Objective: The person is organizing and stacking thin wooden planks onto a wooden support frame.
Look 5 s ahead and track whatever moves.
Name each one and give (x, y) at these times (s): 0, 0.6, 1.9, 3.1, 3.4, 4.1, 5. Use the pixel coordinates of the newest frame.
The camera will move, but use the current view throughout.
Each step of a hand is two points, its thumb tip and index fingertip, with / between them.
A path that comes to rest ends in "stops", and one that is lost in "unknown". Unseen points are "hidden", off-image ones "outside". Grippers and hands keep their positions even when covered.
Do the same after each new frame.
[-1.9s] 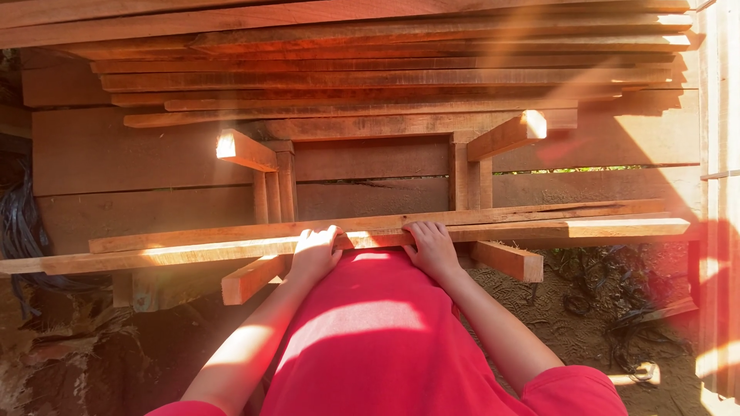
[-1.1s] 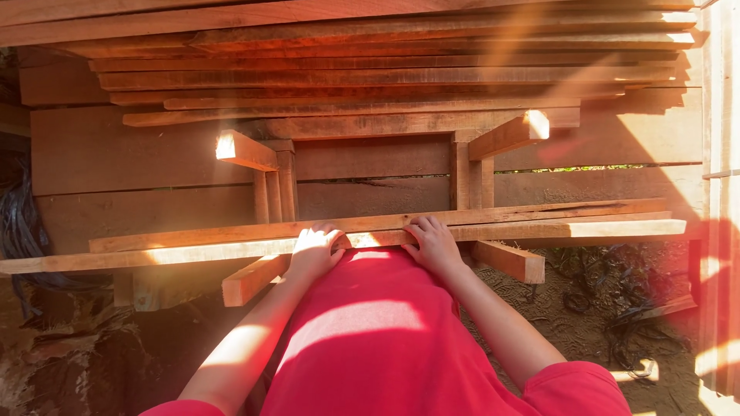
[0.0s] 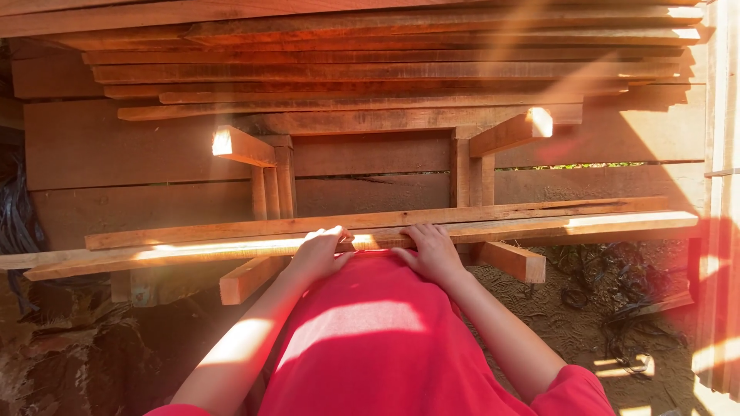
short brown wooden plank: (442, 22) (442, 22) outside (366, 65) (376, 128) (377, 149) (371, 173)
left hand: (348, 256)/(348, 238) (352, 250)/(351, 230) (320, 38)/(307, 7) (333, 99)/(327, 63) (310, 152)/(307, 126) (329, 164)/(325, 148) (343, 173)/(335, 175)
right hand: (399, 249)/(402, 232) (392, 247)/(397, 227) (413, 31)/outside (375, 85)/(393, 38) (406, 144)/(431, 129) (384, 159)/(393, 143) (387, 172)/(398, 169)

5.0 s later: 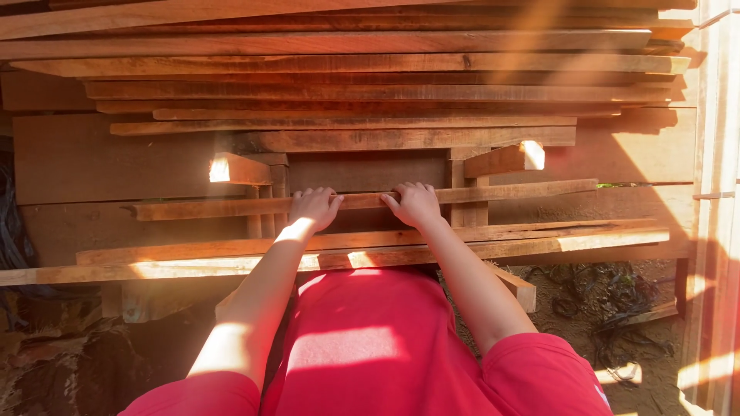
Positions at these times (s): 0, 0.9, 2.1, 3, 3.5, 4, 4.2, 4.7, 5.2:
short brown wooden plank: (368, 200) (365, 226) stops
long pinkish wooden plank: (330, 43) (330, 43) (330, 43) (347, 55) (360, 92) (358, 151) (358, 169) (365, 175) (345, 187)
left hand: (340, 198)/(333, 197) (336, 231)/(329, 221) (318, 74)/(298, 37) (310, 58)/(311, 47) (310, 86)/(287, 101) (308, 158)/(271, 169) (311, 173)/(280, 177) (326, 181)/(304, 175) (329, 193)/(319, 182)
right hand: (384, 198)/(395, 193) (383, 230)/(391, 219) (409, 70)/(433, 32) (378, 65)/(392, 38) (417, 105)/(438, 97) (426, 165)/(439, 151) (415, 175)/(428, 167) (394, 186)/(410, 173) (391, 196)/(403, 181)

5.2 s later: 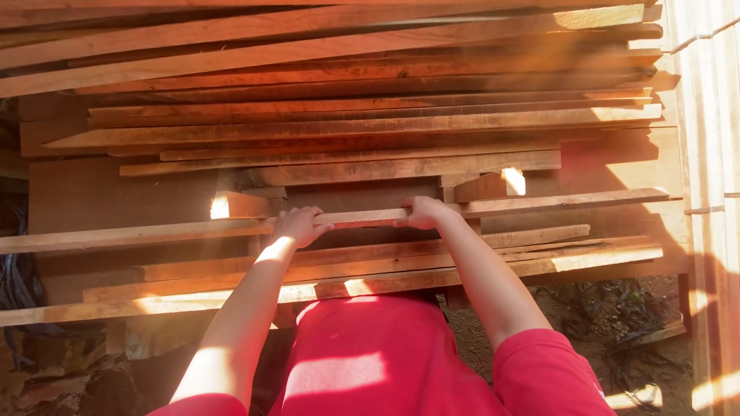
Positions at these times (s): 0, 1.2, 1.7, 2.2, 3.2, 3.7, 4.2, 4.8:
long pinkish wooden plank: (347, 220) (345, 245) (346, 257) (343, 268) (345, 269) (345, 282) stops
left hand: (331, 226)/(321, 215) (332, 250)/(320, 238) (331, 267)/(319, 258) (334, 278)/(323, 260) (331, 281)/(325, 260) (335, 284)/(329, 273) (336, 286)/(332, 272) (341, 279)/(333, 273)
right hand: (392, 227)/(404, 211) (392, 243)/(407, 232) (397, 255)/(411, 247) (394, 275)/(404, 254) (398, 274)/(401, 254) (399, 282)/(404, 265) (402, 278)/(404, 267) (405, 269)/(407, 266)

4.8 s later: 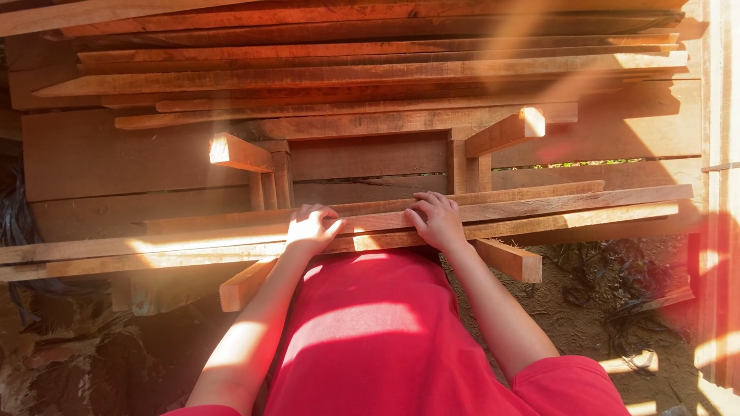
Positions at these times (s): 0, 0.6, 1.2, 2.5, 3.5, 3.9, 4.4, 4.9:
long light wooden plank with a knot: hidden hidden hidden (366, 38) (356, 33) (351, 41) (360, 133) (370, 140)
left hand: (344, 224)/(336, 220) (355, 149)/(349, 145) (335, 90)/(320, 62) (325, 67)/(316, 49) (294, 42)/(287, 35) (313, 56)/(303, 25) (317, 151)/(296, 148) (330, 159)/(323, 147)
right hand: (409, 213)/(411, 211) (397, 135)/(398, 131) (405, 76)/(421, 54) (407, 53)/(424, 38) (401, 46)/(414, 13) (377, 60)/(399, 40) (405, 139)/(419, 128) (404, 149)/(419, 132)

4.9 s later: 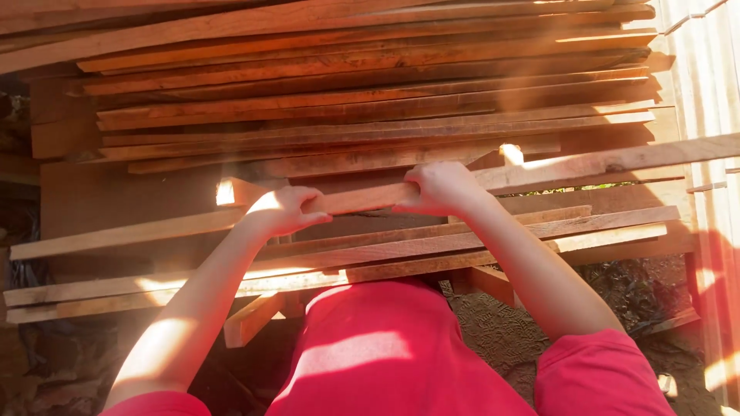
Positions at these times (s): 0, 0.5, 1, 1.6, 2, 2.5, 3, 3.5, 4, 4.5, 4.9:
long light wooden plank with a knot: (364, 199) (359, 204) (345, 209) (341, 214) (341, 225) (344, 241) stops
left hand: (326, 219)/(320, 205) (335, 219)/(329, 206) (339, 218)/(334, 206) (340, 218)/(328, 210) (338, 225)/(328, 225) (334, 243)/(320, 241) (337, 253)/(321, 240) (337, 251)/(320, 236) (336, 255)/(322, 237) (335, 251)/(324, 237) (335, 241)/(326, 243)
right hand: (398, 208)/(412, 188) (400, 213)/(412, 196) (392, 215)/(401, 201) (388, 214)/(398, 201) (382, 220)/(403, 219) (386, 237)/(400, 231) (387, 246)/(402, 230) stops

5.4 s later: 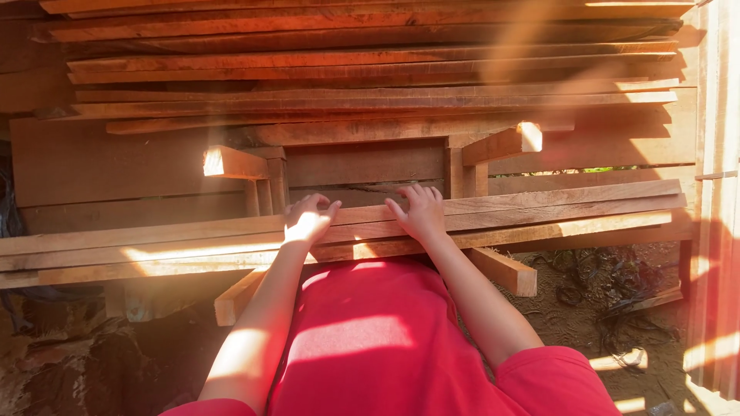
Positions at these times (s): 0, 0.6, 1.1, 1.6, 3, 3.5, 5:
long pale wooden plank: hidden hidden outside outside (363, 172) (349, 180) (359, 222)
left hand: (339, 204)/(327, 206) (314, 32)/(306, 25) outside outside (346, 189)/(340, 172) (344, 194)/(340, 182) (333, 238)/(326, 223)
right hand: (388, 204)/(398, 192) (401, 28)/(415, 14) outside outside (399, 183)/(416, 172) (385, 189)/(396, 179) (397, 228)/(399, 217)

